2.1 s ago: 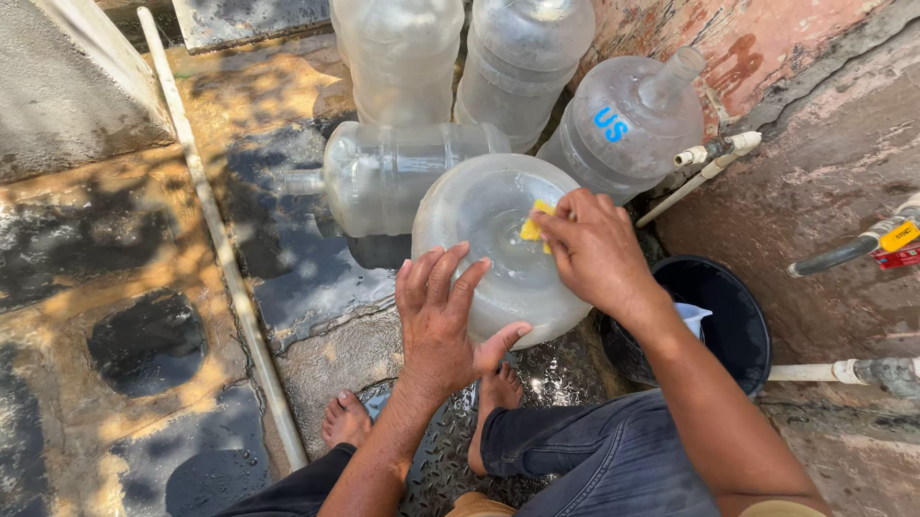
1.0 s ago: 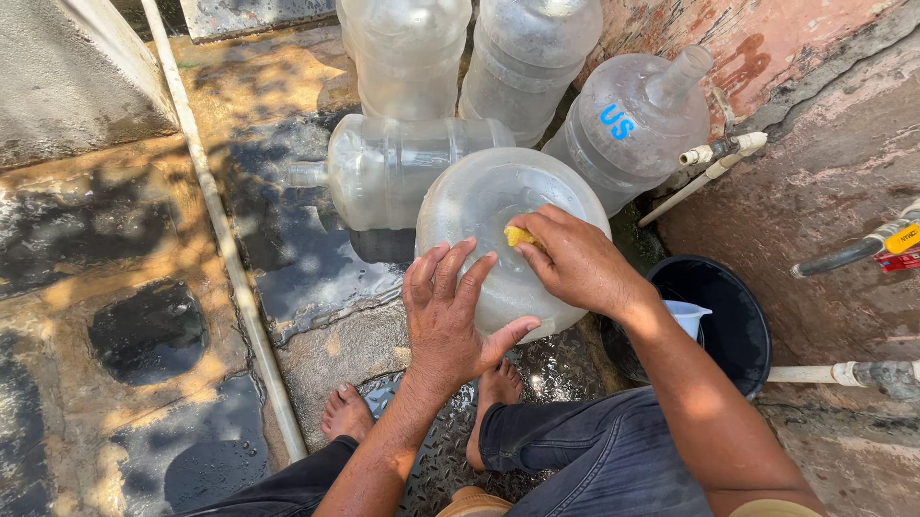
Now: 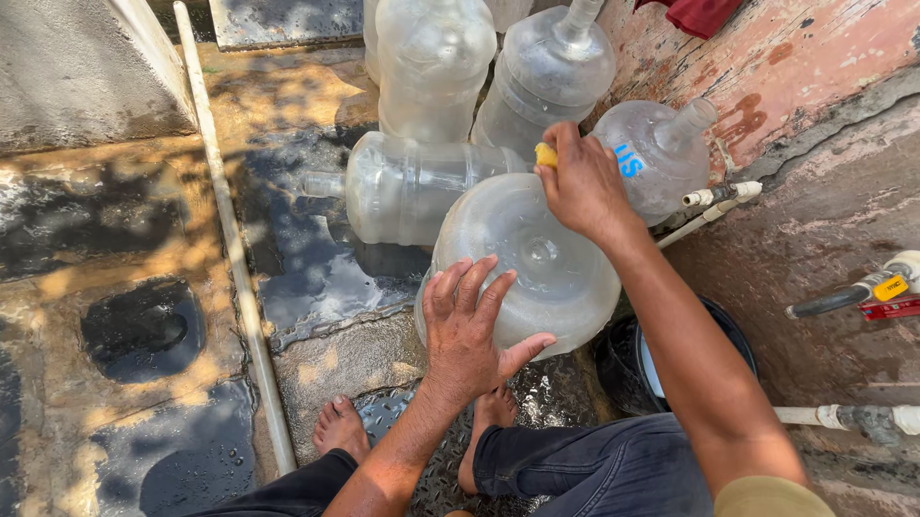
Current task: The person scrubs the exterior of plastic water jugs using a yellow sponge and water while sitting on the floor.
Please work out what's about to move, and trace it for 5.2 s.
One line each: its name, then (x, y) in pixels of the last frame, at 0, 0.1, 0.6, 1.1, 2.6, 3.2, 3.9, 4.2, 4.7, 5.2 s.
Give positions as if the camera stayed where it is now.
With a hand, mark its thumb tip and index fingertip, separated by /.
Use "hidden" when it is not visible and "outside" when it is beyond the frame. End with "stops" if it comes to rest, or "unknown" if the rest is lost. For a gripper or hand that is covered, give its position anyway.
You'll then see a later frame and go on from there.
yellow sponge: (546, 155) (533, 190) (543, 195) (537, 236) (540, 246) (509, 190) hidden hidden hidden (582, 191)
left hand: (553, 343)/(510, 276) (554, 346)/(511, 277) (553, 350)/(512, 284) (546, 343)/(508, 279) (538, 342)/(515, 279) (538, 342)/(509, 278) (561, 343)/(526, 282) (562, 343)/(529, 281) (558, 344)/(525, 283) (614, 412)/(610, 358)
right hand: (541, 170)/(552, 146) (540, 208)/(534, 190) (552, 208)/(539, 198) (546, 261)/(536, 247) (554, 264)/(545, 254) (520, 210)/(513, 188) (556, 91)/(558, 121) (568, 73)/(571, 105) (468, 245)/(440, 210) (577, 209)/(589, 168)

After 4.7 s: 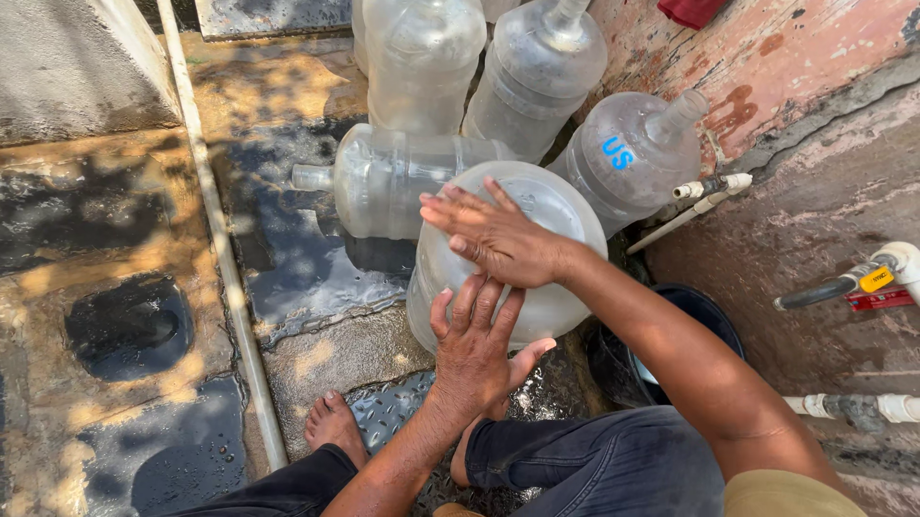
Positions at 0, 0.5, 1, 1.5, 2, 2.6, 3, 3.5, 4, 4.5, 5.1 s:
clear plastic water jug: (506, 258) (527, 271) (522, 271) (515, 265) (529, 296) (506, 265) (424, 239) (411, 308) (398, 310) (409, 306) (408, 303)
yellow sponge: hidden (576, 193) (518, 185) (502, 202) (513, 228) (529, 216) (521, 245) (438, 271) (497, 271) (565, 281) (410, 296)
left hand: (552, 344)/(519, 284) (607, 411)/(603, 358) (535, 365)/(514, 309) (554, 359)/(527, 304) (525, 357)/(516, 294) (542, 352)/(503, 299) (438, 315)/(389, 231) (338, 325)/(305, 313) (328, 325)/(296, 321) (335, 319)/(291, 306) (378, 294)/(373, 276)
right hand: (462, 246)/(436, 212) (570, 211)/(582, 170) (530, 200)/(522, 170) (501, 225)/(494, 178) (522, 243)/(507, 201) (522, 250)/(509, 204) (533, 239)/(520, 235) (419, 277)/(443, 248) (473, 282)/(501, 264) (567, 284)/(568, 276) (399, 337)/(407, 303)

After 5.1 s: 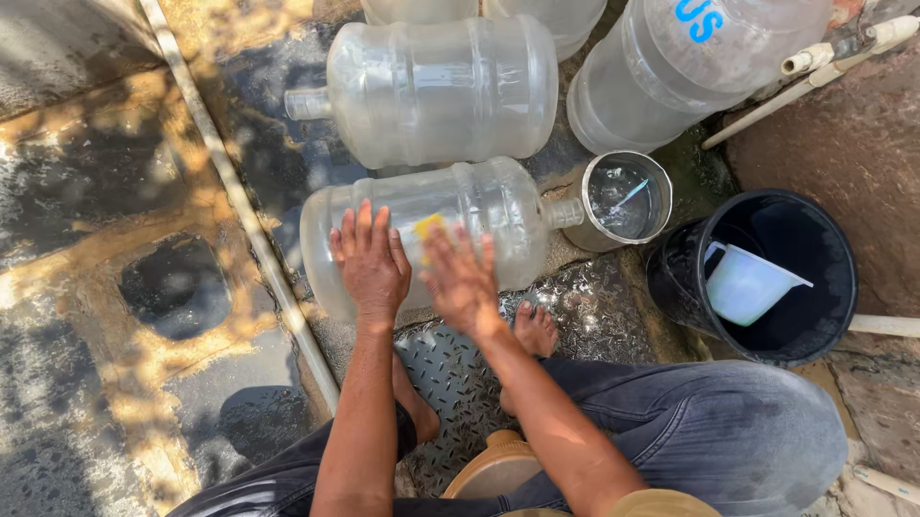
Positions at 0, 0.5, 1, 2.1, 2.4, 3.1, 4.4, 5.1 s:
clear plastic water jug: (428, 237) (422, 231) (415, 238) (420, 241) (419, 237) (423, 229) (391, 275) (397, 247)
yellow sponge: (430, 228) (459, 212) (445, 218) (434, 230) (449, 227) (449, 199) (469, 219) (375, 220)
left hand: (393, 232)/(384, 211) (426, 311)/(399, 293) (461, 253)/(449, 221) (417, 239)/(415, 233) (432, 231)/(423, 203) (465, 231)/(444, 201) (499, 256)/(461, 214) (397, 255)/(367, 221)
right hand: (423, 275)/(428, 237) (452, 251)/(455, 215) (510, 221)/(542, 197) (456, 241)/(450, 229) (466, 224)/(455, 226) (497, 195)/(545, 180) (488, 290)/(518, 259) (630, 183)/(618, 195)

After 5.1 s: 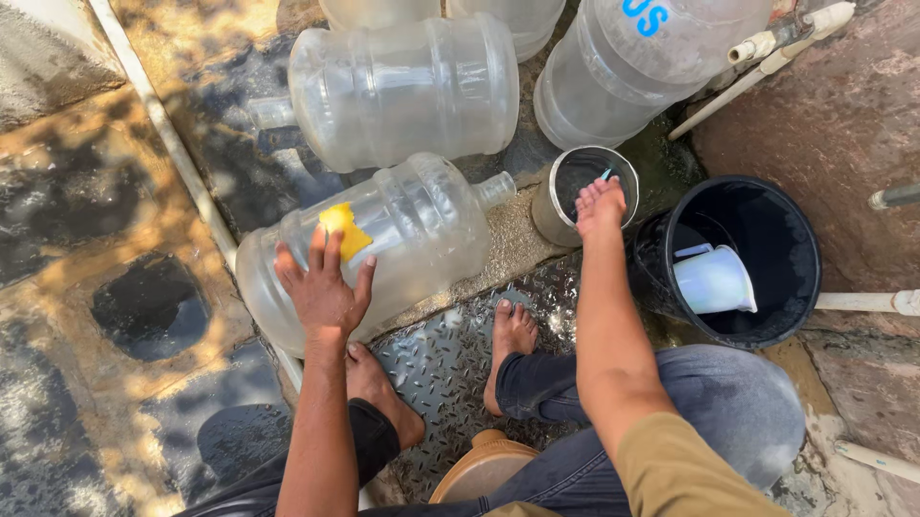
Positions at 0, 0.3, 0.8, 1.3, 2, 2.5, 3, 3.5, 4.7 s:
clear plastic water jug: (368, 254) (385, 245) (383, 250) (401, 271) (400, 257) (397, 229) (374, 236) (369, 244) (388, 242)
yellow sponge: (344, 230) (367, 225) (307, 221) (456, 233) (332, 231) (479, 219) (450, 211) (433, 223) (366, 244)
left hand: (369, 262)/(336, 231) (385, 250)/(355, 225) (326, 236)/(292, 212) (476, 258)/(443, 216) (363, 242)/(326, 227) (498, 250)/(469, 204) (461, 238)/(439, 200) (444, 246)/(404, 206) (369, 259)/(349, 227)
right hand: (597, 173)/(588, 186) (599, 154)/(584, 166) (422, 217)/(432, 185) (509, 267)/(524, 239) (487, 225)/(510, 203) (483, 284)/(519, 253) (473, 194)/(491, 179) (454, 223)/(464, 211) (374, 261)/(367, 221)

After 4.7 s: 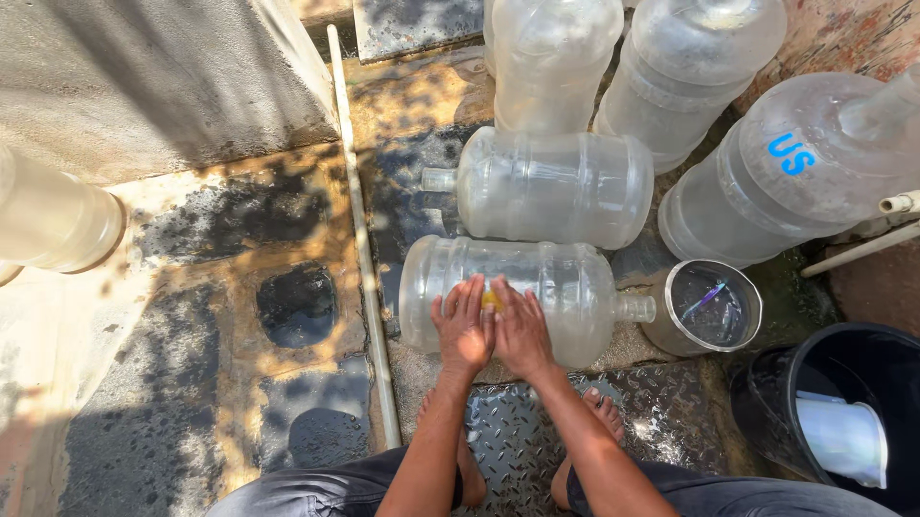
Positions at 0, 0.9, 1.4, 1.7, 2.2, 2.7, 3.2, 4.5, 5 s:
clear plastic water jug: (509, 302) (520, 309) (519, 316) (515, 318) (497, 324) (499, 313) (506, 306) (500, 322) (510, 313)
yellow sponge: (490, 299) (570, 275) (472, 271) (602, 278) (538, 312) (528, 325) (678, 277) (583, 272) (530, 297)
left hand: (489, 312)/(480, 281) (592, 323)/(579, 278) (523, 295)/(489, 271) (621, 325)/(607, 283) (532, 287)/(537, 276) (527, 270)/(532, 262) (533, 265)/(533, 259) (419, 305)/(391, 294) (442, 346)/(402, 327)
right hand: (493, 314)/(496, 280) (597, 343)/(631, 324) (598, 309)/(633, 301) (590, 332)/(632, 322) (554, 314)/(557, 281) (541, 325)/(538, 314) (700, 270)/(710, 264) (581, 285)/(598, 271) (514, 301)/(554, 270)

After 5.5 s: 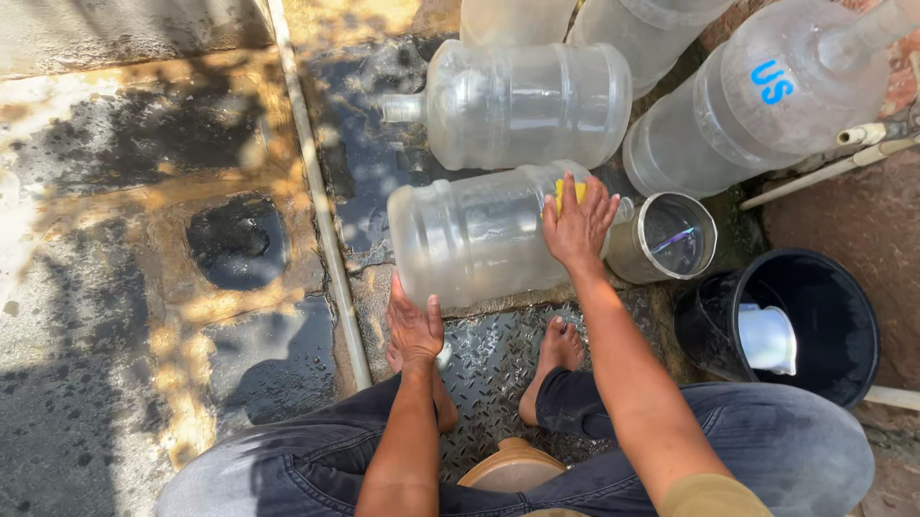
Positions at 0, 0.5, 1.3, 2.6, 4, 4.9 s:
clear plastic water jug: (496, 234) (500, 242) (486, 236) (488, 242) (517, 192) (504, 223)
yellow sponge: (568, 194) (440, 223) (616, 240) hidden (622, 162) (525, 218)
left hand: (435, 296)/(391, 274) (412, 261)/(383, 249) (419, 265)/(373, 246) (410, 296)/(375, 278) (580, 208)/(590, 152) (541, 195)/(502, 136)
right hand: (549, 204)/(570, 176) (443, 247)/(442, 219) (629, 236)/(618, 236) (593, 181)/(588, 178) (615, 184)/(622, 163) (525, 244)/(531, 201)

